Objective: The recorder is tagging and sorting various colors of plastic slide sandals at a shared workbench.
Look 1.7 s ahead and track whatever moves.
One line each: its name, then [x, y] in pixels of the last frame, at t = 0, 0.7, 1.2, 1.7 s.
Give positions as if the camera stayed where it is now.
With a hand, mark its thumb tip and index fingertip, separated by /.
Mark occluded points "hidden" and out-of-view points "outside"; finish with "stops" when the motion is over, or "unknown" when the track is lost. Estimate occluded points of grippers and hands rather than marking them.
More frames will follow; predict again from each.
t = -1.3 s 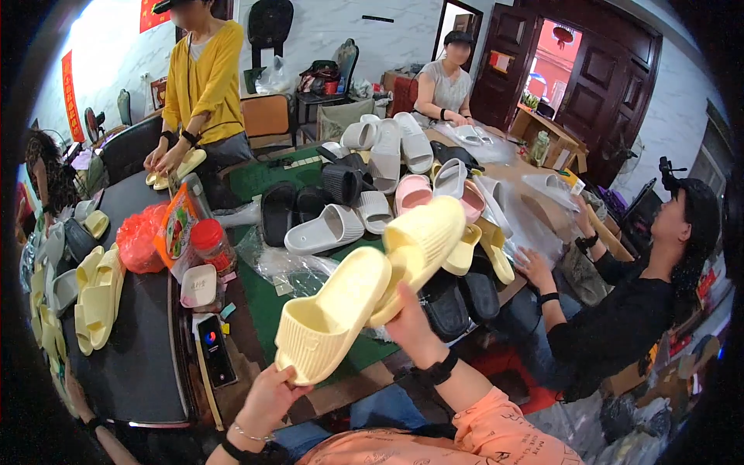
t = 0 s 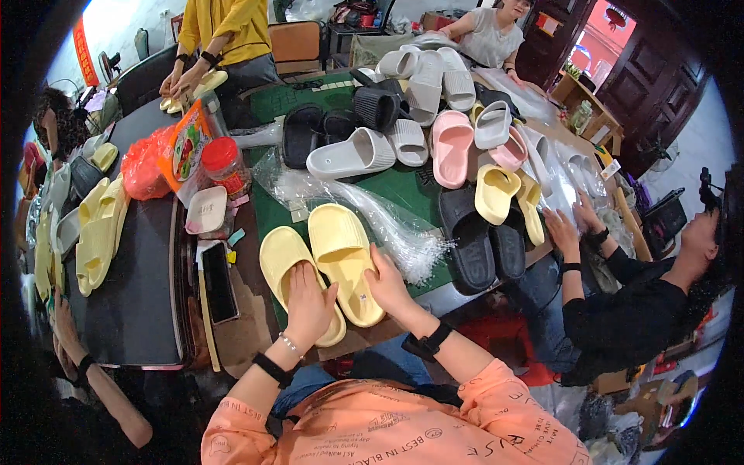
thin white plastic tag fastener: hidden [445, 248] [554, 242] hidden
left hand: [331, 288]/[306, 263] [323, 276]/[302, 260] [324, 273]/[303, 258] [327, 272]/[306, 254]
right hand: [366, 273]/[373, 246] [449, 255]/[452, 253] [575, 244]/[567, 237] [633, 328]/[630, 327]

